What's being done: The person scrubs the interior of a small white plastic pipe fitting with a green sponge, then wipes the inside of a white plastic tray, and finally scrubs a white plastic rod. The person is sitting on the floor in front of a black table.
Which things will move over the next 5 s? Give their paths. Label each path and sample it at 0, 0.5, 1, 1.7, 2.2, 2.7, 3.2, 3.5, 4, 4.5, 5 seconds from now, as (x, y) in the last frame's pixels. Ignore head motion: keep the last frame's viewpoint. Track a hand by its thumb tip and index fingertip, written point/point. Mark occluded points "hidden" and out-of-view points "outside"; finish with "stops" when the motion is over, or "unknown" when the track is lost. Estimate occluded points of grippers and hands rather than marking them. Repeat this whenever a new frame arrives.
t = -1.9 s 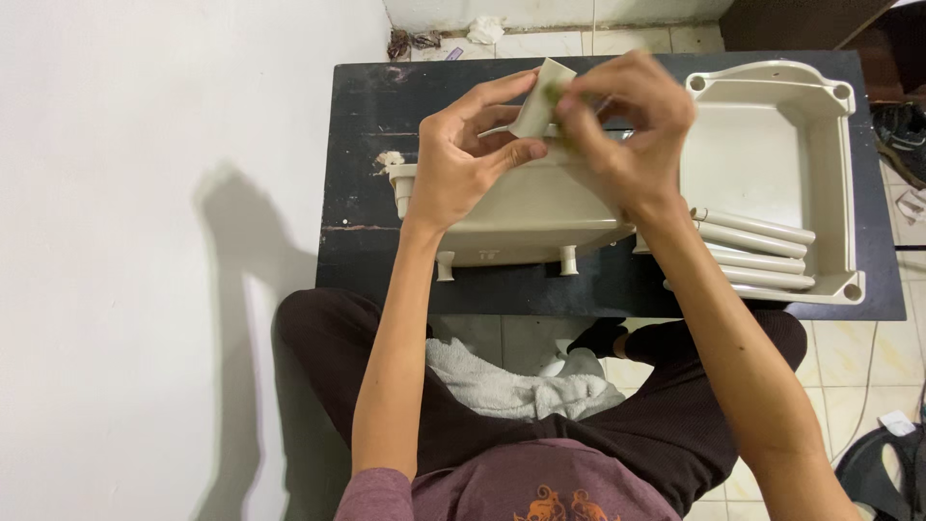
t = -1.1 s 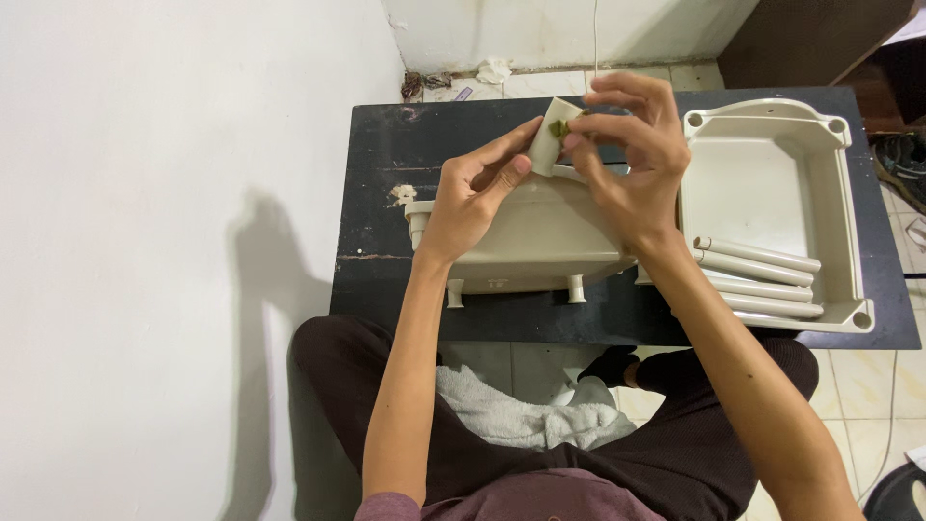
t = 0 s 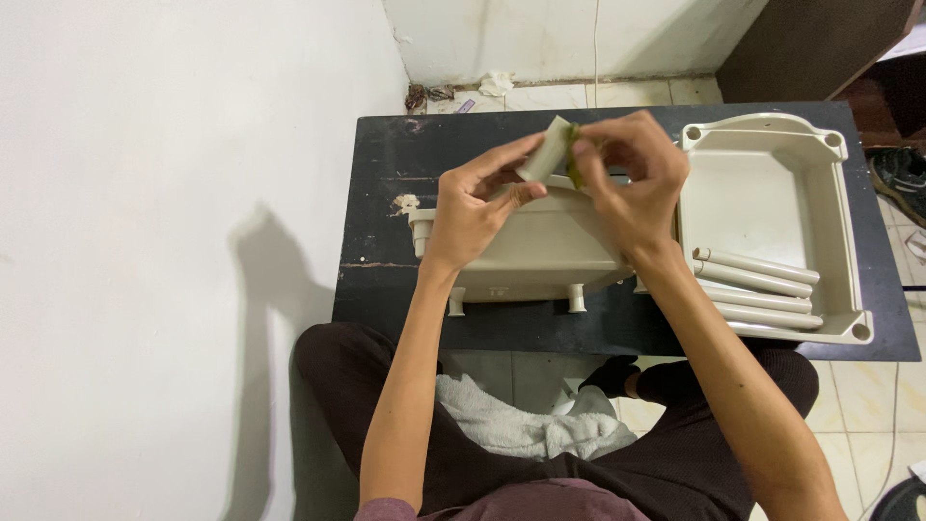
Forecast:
small green sponge: (573, 159) (541, 176) (575, 161) (570, 172) (576, 167) (547, 170) (556, 157) (561, 149) (536, 189) (562, 150) (547, 175)
left hand: (544, 194)/(542, 143) (550, 194)/(543, 136) (549, 198)/(545, 149) (548, 196)/(544, 149) (524, 170)/(524, 120) (527, 163)/(525, 126) (537, 170)/(530, 127) (535, 170)/(531, 128) (532, 166)/(527, 130) (533, 169)/(531, 139) (528, 169)/(522, 133)
right hand: (580, 140)/(581, 134) (558, 179)/(555, 169) (585, 143)/(583, 136) (576, 157)/(574, 153) (580, 144)/(577, 133) (561, 164)/(558, 154) (554, 174)/(551, 162) (570, 150)/(572, 137) (552, 191)/(549, 183) (569, 145)/(570, 135) (557, 167)/(552, 163)

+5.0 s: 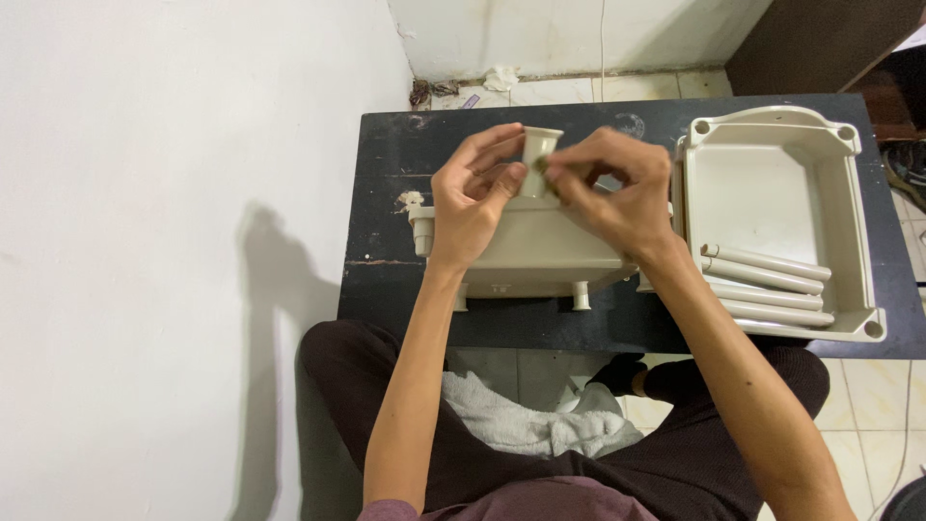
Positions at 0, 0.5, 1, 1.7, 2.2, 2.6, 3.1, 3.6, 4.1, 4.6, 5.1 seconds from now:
small green sponge: (546, 171) (539, 169) (538, 183) (533, 180) (560, 150) (560, 154) (533, 187) (557, 150) (541, 164) (551, 163) (542, 174)
right hand: (555, 162)/(550, 159) (548, 170)/(545, 162) (547, 180)/(544, 169) (548, 177)/(541, 165) (571, 141)/(572, 129) (567, 147)/(566, 135) (548, 183)/(545, 171) (560, 146)/(562, 133) (552, 159)/(547, 149) (558, 153)/(555, 145) (553, 168)/(549, 163)

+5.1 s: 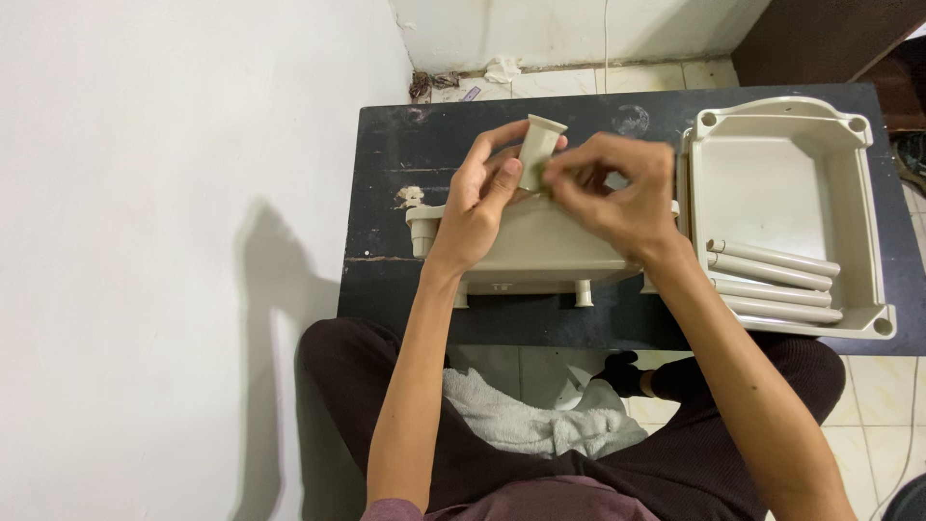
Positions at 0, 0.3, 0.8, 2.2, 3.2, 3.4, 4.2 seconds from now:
small green sponge: (546, 175) (533, 189) (560, 152) (567, 158) (567, 156) (547, 171) (571, 158)
left hand: (520, 160)/(537, 128) (527, 166)/(534, 135) (526, 165)/(528, 134) (548, 182)/(536, 135) (537, 172)/(536, 129) (532, 167)/(528, 129) (538, 174)/(534, 127)
right hand: (556, 169)/(552, 164) (549, 189)/(548, 179) (567, 143)/(570, 135) (580, 142)/(577, 135) (576, 133)/(576, 131) (557, 159)/(551, 155) (577, 135)/(578, 134)

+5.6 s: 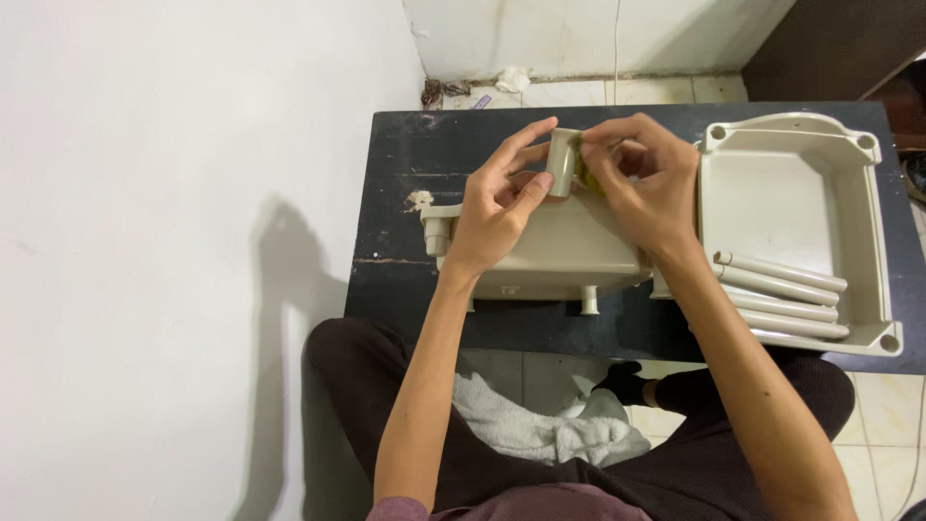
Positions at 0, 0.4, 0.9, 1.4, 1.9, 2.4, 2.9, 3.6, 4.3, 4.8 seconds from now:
small green sponge: (584, 165) (569, 180) (549, 194) (575, 165) (547, 204) (579, 167) (565, 178) (568, 196) (575, 165) (567, 183)
right hand: (590, 143)/(588, 138) (575, 166)/(572, 161) (561, 186)/(560, 179) (587, 152)/(590, 153) (565, 199)/(562, 191) (588, 149)/(588, 144) (573, 163)/(573, 155) (573, 182)/(574, 176) (588, 151)/(584, 142) (577, 173)/(567, 164)

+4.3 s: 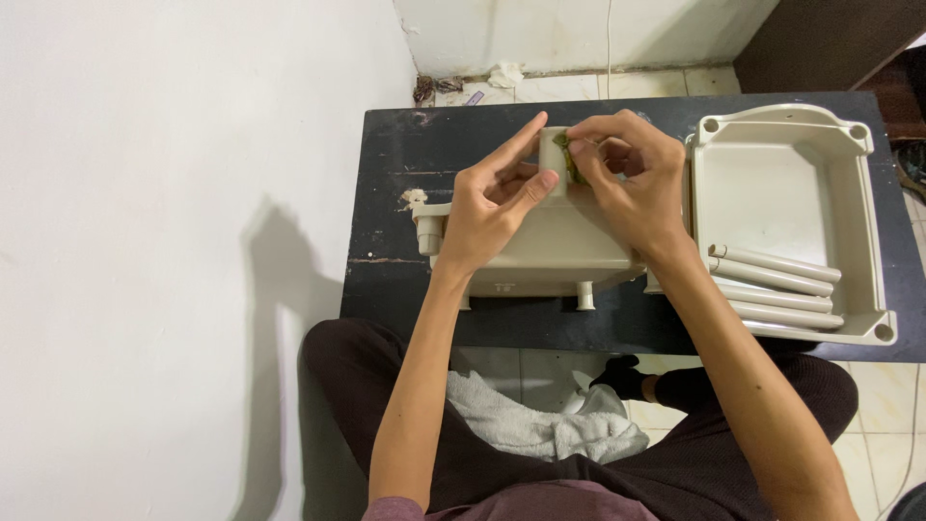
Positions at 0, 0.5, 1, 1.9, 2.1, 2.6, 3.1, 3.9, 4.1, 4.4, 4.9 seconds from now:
small white plastic pipe fitting: (554, 161) (542, 158) (541, 157) (534, 152) (541, 156) (529, 147) (540, 155) (545, 153) (542, 155) (542, 154) (547, 162)
small green sponge: (567, 156) (559, 176) (546, 195) (543, 179) (557, 161) (542, 191) (552, 175) (563, 176) (548, 198) (565, 200) (567, 193)
left hand: (552, 181)/(538, 123) (538, 166)/(527, 115) (536, 166)/(530, 112) (526, 164)/(523, 99) (530, 169)/(533, 103) (521, 155)/(521, 103) (534, 162)/(531, 114) (541, 166)/(534, 110) (541, 165)/(536, 111) (541, 165)/(533, 110) (549, 174)/(543, 119)
right hand: (580, 142)/(575, 133) (569, 165)/(559, 156) (560, 189)/(557, 181) (557, 169)/(549, 165) (566, 152)/(561, 144) (553, 183)/(550, 173) (566, 161)/(560, 158) (575, 155)/(564, 152) (562, 185)/(559, 180) (570, 169)/(560, 167) (568, 166)/(563, 161)

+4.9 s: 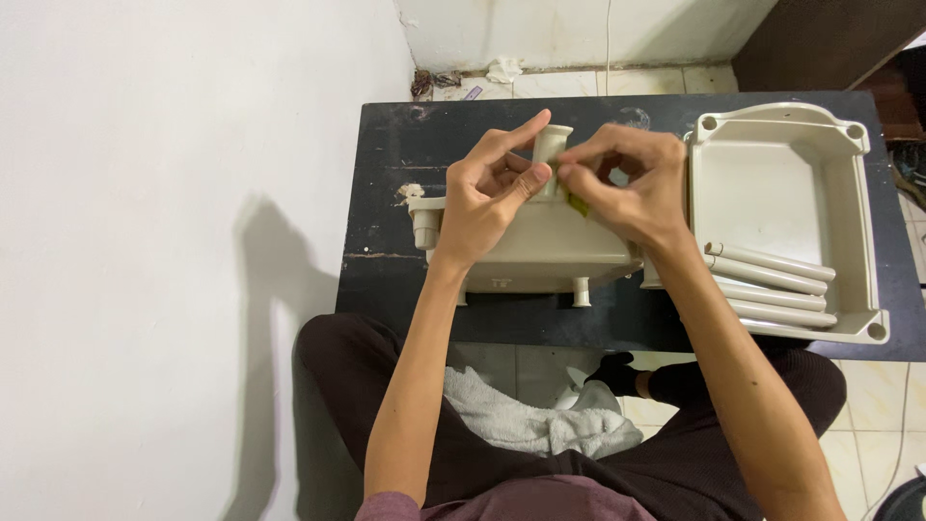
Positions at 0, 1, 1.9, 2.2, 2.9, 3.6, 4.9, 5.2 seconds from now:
small green sponge: (569, 190) (571, 171) (566, 185) (569, 172) (572, 164) (567, 163) (566, 143) (573, 136)
left hand: (551, 170)/(545, 114) (546, 172)/(544, 122) (537, 158)/(534, 111) (540, 161)/(540, 111) (541, 162)/(538, 111) (536, 160)/(532, 105) (540, 170)/(559, 123) (536, 170)/(562, 127)
right hand: (570, 162)/(565, 157) (577, 144)/(577, 134) (571, 159)/(561, 159) (576, 148)/(569, 142) (577, 137)/(576, 127) (572, 138)/(570, 131) (579, 143)/(575, 138) (584, 132)/(583, 130)

